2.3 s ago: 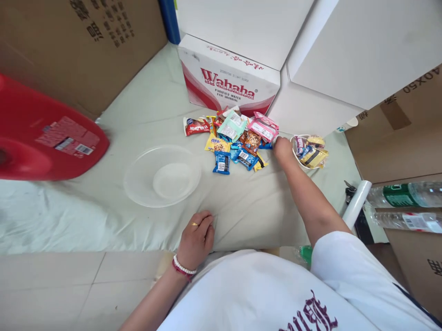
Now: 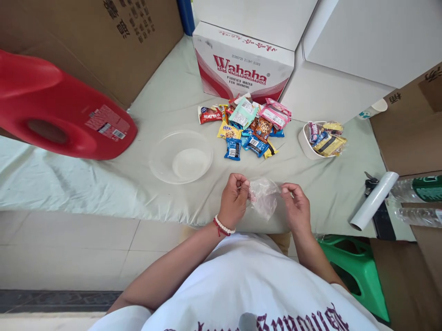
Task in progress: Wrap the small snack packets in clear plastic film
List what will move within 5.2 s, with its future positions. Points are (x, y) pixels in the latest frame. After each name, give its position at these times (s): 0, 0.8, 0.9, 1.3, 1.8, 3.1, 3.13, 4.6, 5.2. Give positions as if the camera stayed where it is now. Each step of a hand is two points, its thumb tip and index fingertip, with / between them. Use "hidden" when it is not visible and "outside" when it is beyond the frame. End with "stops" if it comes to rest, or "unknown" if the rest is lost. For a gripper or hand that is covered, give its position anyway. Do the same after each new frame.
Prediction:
clear plastic film sheet: (264, 197) (265, 189) (267, 190) (265, 195) (277, 186) (276, 187) (275, 188) (278, 194) (282, 186)
left hand: (252, 180)/(247, 184) (243, 174)/(237, 173) (243, 178)/(242, 178) (258, 183)/(257, 175) (256, 192)/(252, 194) (265, 169)/(271, 182) (267, 168)/(272, 183) (251, 182)/(250, 188) (275, 168)/(264, 173)
right hand: (283, 192)/(280, 191) (291, 183)/(292, 188) (291, 183)/(293, 189) (288, 185)/(289, 192) (309, 181)/(309, 184) (276, 187)/(279, 185) (275, 188)/(278, 186) (307, 184)/(308, 188) (310, 186)/(311, 191)

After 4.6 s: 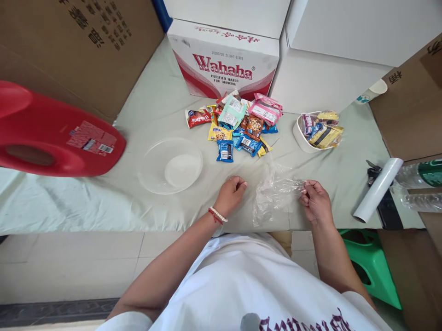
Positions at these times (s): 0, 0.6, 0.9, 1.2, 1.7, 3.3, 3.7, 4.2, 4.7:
clear plastic film sheet: (275, 193) (278, 185) (273, 184) (267, 178) (260, 183) (259, 190) (253, 193) stops
left hand: (246, 184)/(245, 190) (268, 168)/(258, 174) (254, 169)/(244, 177) (253, 178)/(244, 173) (241, 171)/(234, 173) (223, 208)/(233, 197) (234, 197)/(232, 179) (235, 208)/(232, 188) (234, 208)/(231, 188)
right hand: (304, 181)/(306, 185) (307, 182)/(309, 187) (308, 175)/(309, 179) (305, 172)/(309, 167) (288, 176)/(288, 176) (315, 225)/(315, 223) (272, 193)/(271, 177) (249, 151)/(254, 137) (254, 151)/(264, 142)

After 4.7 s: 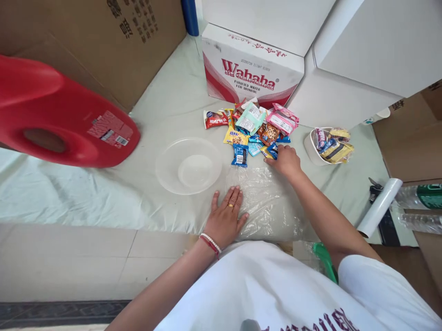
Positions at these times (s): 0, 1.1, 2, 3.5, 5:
clear plastic film sheet: (266, 200) (262, 201) (262, 193) (266, 191) (256, 198)
blue and yellow snack packets: (271, 152) (265, 194) (265, 192) (267, 193) (256, 197)
left hand: (246, 213)/(244, 192) (233, 214)/(239, 197) (234, 186)/(227, 195) (266, 203)/(274, 194) (235, 198)/(233, 201)
right hand: (267, 158)/(277, 150) (271, 209)/(268, 184) (290, 185)/(288, 186) (268, 185)/(267, 189) (264, 204)/(252, 205)

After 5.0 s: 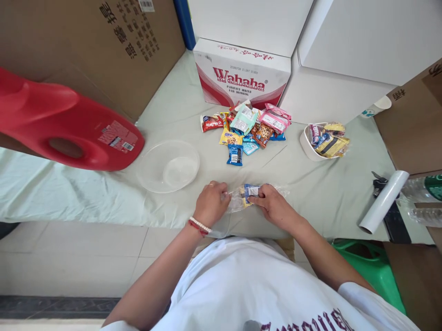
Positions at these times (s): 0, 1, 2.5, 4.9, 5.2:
clear plastic film sheet: (250, 195) (263, 188) hidden hidden hidden
blue and yellow snack packets: (251, 194) (261, 188) hidden hidden hidden
left hand: (229, 195)/(227, 198) (262, 196)/(269, 193) (216, 210)/(211, 202) (198, 205)/(205, 205) (182, 190)/(166, 178)
right hand: (257, 201)/(247, 201) (275, 191)/(273, 192) unknown

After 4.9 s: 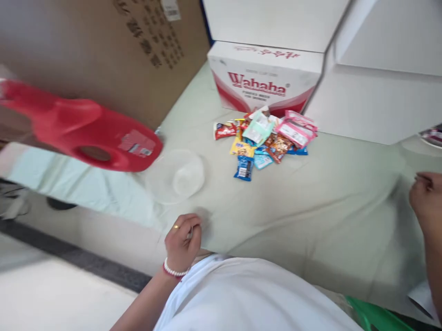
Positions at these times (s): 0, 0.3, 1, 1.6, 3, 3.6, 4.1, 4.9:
clear plastic bowl: (176, 175) (176, 175) (313, 207) (361, 168) (380, 170) stops
clear plastic film sheet: hidden hidden hidden hidden hidden hidden (327, 155) (256, 210)
crumpled wad of plastic film: hidden hidden hidden hidden hidden (336, 118) (327, 141) (327, 141)
pink snack packets: (297, 129) (297, 129) (297, 129) (297, 129) (271, 143) stops
mint green snack packet: (259, 129) (259, 129) (259, 129) (259, 129) (251, 145) (249, 149) stops
brown snack packet: (278, 147) (278, 147) (278, 147) (278, 147) hidden hidden (267, 176) (257, 181)
small white snack packet: hidden hidden hidden hidden (294, 123) (301, 138) stops
left hand: (197, 222)/(203, 223) (184, 204)/(170, 191) (251, 246)/(272, 249) (203, 221)/(208, 217) (273, 186)/(283, 176) (272, 184)/(280, 174) (259, 197)/(268, 183) (253, 212)/(252, 217)
right hand: (421, 172)/(418, 169) (400, 227)/(394, 209) (318, 254)/(302, 241) (319, 162)/(311, 158) (308, 115)/(309, 126) (339, 120)/(334, 127) (327, 149)/(336, 154) (282, 218)/(282, 218)

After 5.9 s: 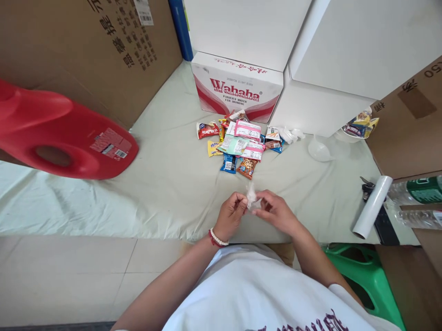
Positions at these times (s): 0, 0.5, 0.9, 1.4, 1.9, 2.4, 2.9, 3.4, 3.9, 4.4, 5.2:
clear plastic film sheet: (252, 199) (266, 192) (282, 194) (265, 184) (268, 197) (268, 195) (270, 192) (266, 193) (263, 186) (260, 201) (252, 198)
left hand: (249, 198)/(245, 206) (232, 200)/(230, 205) (247, 183)/(251, 185) (265, 189)/(261, 195) (268, 200)/(268, 204) (260, 189)/(256, 194) (251, 178)/(243, 182) (258, 193)/(254, 198) (254, 187)/(250, 199) (243, 185)/(246, 190) (236, 185)/(240, 184)
right hand: (255, 210)/(255, 204) (295, 196)/(298, 198) (292, 192)/(289, 187) (285, 178)/(285, 176) (269, 186)/(268, 191) (277, 184)/(276, 187) (293, 173)/(294, 179) (277, 171)/(279, 178) (270, 189)/(272, 190) (273, 189)/(274, 191) (261, 196)/(261, 197)

